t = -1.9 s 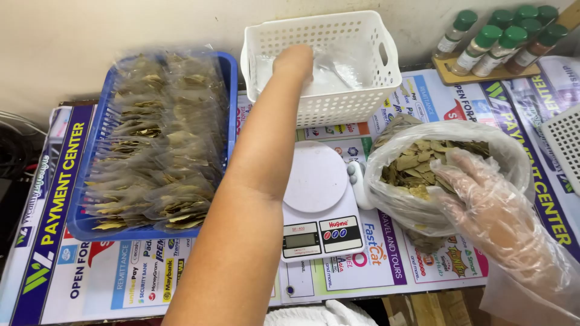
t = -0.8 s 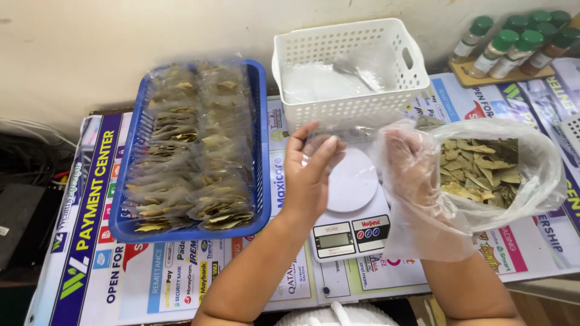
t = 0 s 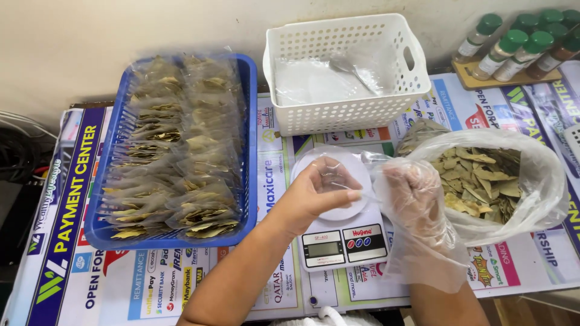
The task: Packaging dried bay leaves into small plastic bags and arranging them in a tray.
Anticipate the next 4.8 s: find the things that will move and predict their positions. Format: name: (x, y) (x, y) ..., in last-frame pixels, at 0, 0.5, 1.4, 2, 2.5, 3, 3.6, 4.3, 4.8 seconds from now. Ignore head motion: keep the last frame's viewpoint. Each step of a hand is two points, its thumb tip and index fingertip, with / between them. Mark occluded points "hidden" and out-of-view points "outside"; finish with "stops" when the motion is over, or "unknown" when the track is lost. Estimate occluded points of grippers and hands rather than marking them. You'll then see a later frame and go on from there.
small clear plastic bag: (352, 177) (334, 160) (348, 168) (385, 173) (394, 162) (392, 163) (384, 171) (422, 173) (428, 157)
left hand: (357, 195)/(346, 176) (334, 165)/(325, 169) (336, 169)/(326, 160) (367, 175)/(355, 165) (378, 164)/(362, 155) (373, 167)/(357, 160) (367, 174)/(351, 166) (400, 174)/(381, 168) (408, 159)/(386, 153)
right hand: (406, 157)/(405, 162) (384, 161)/(388, 138) (499, 167)/(479, 163) (424, 188)/(417, 163) (413, 181)/(425, 177) (467, 168)/(475, 172) (434, 173)/(451, 155) (505, 153)/(513, 149) (506, 148)/(511, 144)

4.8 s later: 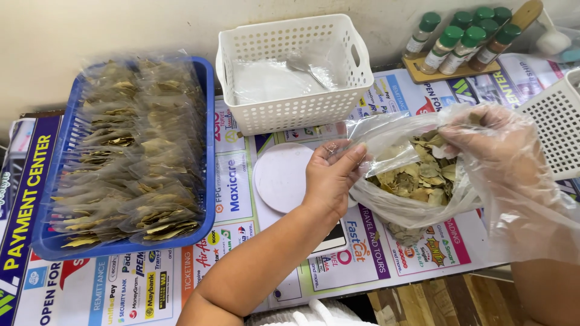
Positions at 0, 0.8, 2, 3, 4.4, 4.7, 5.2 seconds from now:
small clear plastic bag: (381, 145) (378, 142) (399, 158) (340, 161) (381, 164) (381, 163) (392, 159)
handful of dried bay leaves: (469, 120) (424, 146) (405, 149) hidden hidden hidden hidden
handful of dried bay leaves: hidden hidden hidden hidden (435, 142) (439, 128) (424, 132)
left hand: (362, 148)/(344, 144) (362, 144)/(341, 138) (379, 152)/(373, 142) (321, 156)/(324, 134) (363, 172)/(357, 142) (366, 173)/(361, 143) (380, 174)/(375, 141)
right hand: (445, 131)/(449, 127) (422, 136)/(428, 148) (428, 140)/(430, 127) (376, 147)/(372, 139) (441, 143)/(458, 136) (445, 136)/(464, 124) (431, 138)/(444, 119)

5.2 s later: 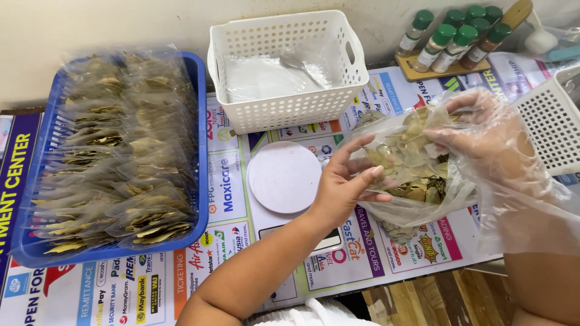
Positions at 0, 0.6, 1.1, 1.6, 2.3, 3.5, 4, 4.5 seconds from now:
small clear plastic bag: (390, 156) (398, 158) (397, 159) (377, 162) (348, 158) stops
handful of dried bay leaves: (421, 129) (407, 150) hidden hidden hidden hidden hidden hidden
left hand: (378, 171)/(372, 138) (393, 172)/(390, 139) (391, 171)/(385, 138) (379, 172)/(388, 156) (339, 158)/(334, 139) stops
right hand: (428, 135)/(442, 116) (418, 150)/(421, 157) (414, 142)/(405, 148) (396, 147)/(389, 156) (391, 146)/(376, 148) (387, 170)/(393, 151) (415, 154)/(410, 137) (403, 157)/(406, 147)

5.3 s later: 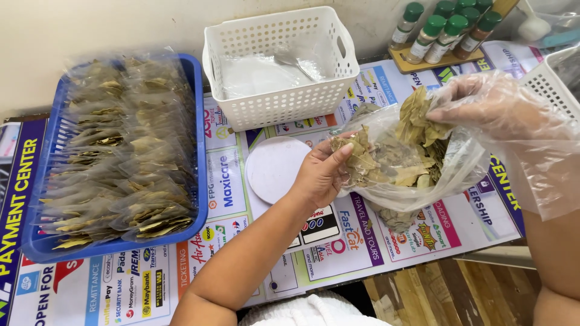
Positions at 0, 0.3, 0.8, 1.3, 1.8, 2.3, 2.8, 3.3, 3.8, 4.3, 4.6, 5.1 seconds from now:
small clear plastic bag: (370, 152) (372, 150) (374, 148) (379, 143) (385, 147) (383, 149) (382, 150) (374, 155) (351, 152) (345, 146) (366, 153) (373, 155)
handful of dried bay leaves: (420, 116) (411, 117) (421, 112) (412, 120) (418, 127) (414, 137) hidden hidden hidden hidden hidden hidden
handful of dried bay leaves: hidden hidden hidden hidden hidden hidden hidden hidden hidden (416, 132) (434, 122) (441, 112)
left hand: (351, 148)/(353, 136) (354, 144)/(356, 129) (356, 143)/(358, 128) (361, 145)/(359, 128) (370, 152)/(370, 126) (364, 148)/(366, 125) (366, 152)/(368, 128) (364, 159)/(360, 130) (340, 146)/(342, 136) (340, 142)/(332, 135) (360, 155)/(350, 138) (368, 158)/(361, 144)
right hand: (429, 117)/(438, 116) (419, 121)/(430, 120) (428, 115)/(435, 115) (414, 122)/(426, 120) (425, 135)/(423, 127) (424, 125)/(430, 124) (401, 129)/(410, 134) (411, 126)/(416, 129) (358, 142)/(369, 120) (407, 142)/(415, 143) (428, 103)/(428, 108) (442, 90)/(443, 94)

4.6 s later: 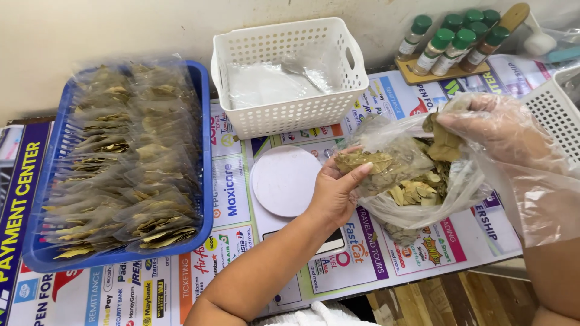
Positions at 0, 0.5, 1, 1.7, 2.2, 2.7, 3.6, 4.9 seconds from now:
small clear plastic bag: (373, 166) (381, 167) (382, 162) (387, 164) (372, 156) (370, 153) (338, 147) (355, 161)
handful of dried bay leaves: (444, 138) (452, 129) (420, 141) hidden hidden hidden hidden hidden
left hand: (367, 167)/(358, 149) (375, 170)/(369, 156) (373, 163)/(364, 148) (379, 172)/(372, 151) (371, 169)/(371, 148) (344, 159)/(345, 138) (340, 158)/(335, 143) (347, 178)/(343, 158)
right hand: (439, 119)/(438, 123) (454, 107)/(454, 110) (431, 131)/(439, 130) (428, 133)/(411, 134) (413, 155)/(404, 137) (406, 141)/(395, 139) (372, 169)/(385, 158) (419, 161)/(413, 164)

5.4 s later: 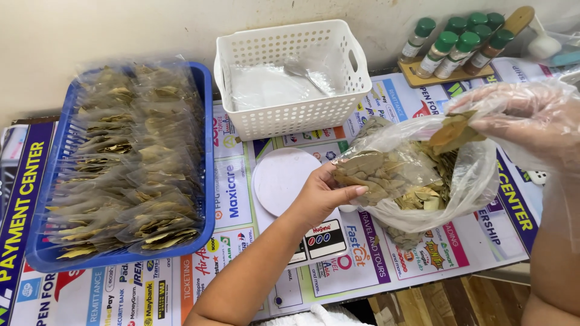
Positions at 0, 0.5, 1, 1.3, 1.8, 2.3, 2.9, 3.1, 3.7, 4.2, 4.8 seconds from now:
small clear plastic bag: (373, 170) (383, 168) (389, 167) (379, 168) (374, 161) (369, 169) (309, 172) (293, 175) (288, 183) (288, 183) (279, 201)
handful of dried bay leaves: (455, 131) (416, 163) hidden hidden hidden hidden hidden hidden hidden hidden hidden
left hand: (362, 191)/(362, 168) (371, 190)/(370, 166) (380, 186)/(376, 157) (378, 188)/(377, 163) (371, 186)/(363, 158) (356, 183)/(354, 152) (308, 191)/(293, 153) (292, 201)/(254, 156) (294, 214)/(250, 180) (300, 214)/(256, 178) (295, 211)/(282, 189)
right hand: (470, 126)/(460, 116) (426, 147)/(417, 134) (417, 133)/(405, 132) (386, 141)/(396, 147) (417, 157)/(407, 163) (383, 145)/(375, 132) (322, 163)/(321, 140) (299, 157)/(300, 131) (296, 142)/(303, 128) (285, 151)/(293, 130) (279, 204)/(280, 183)

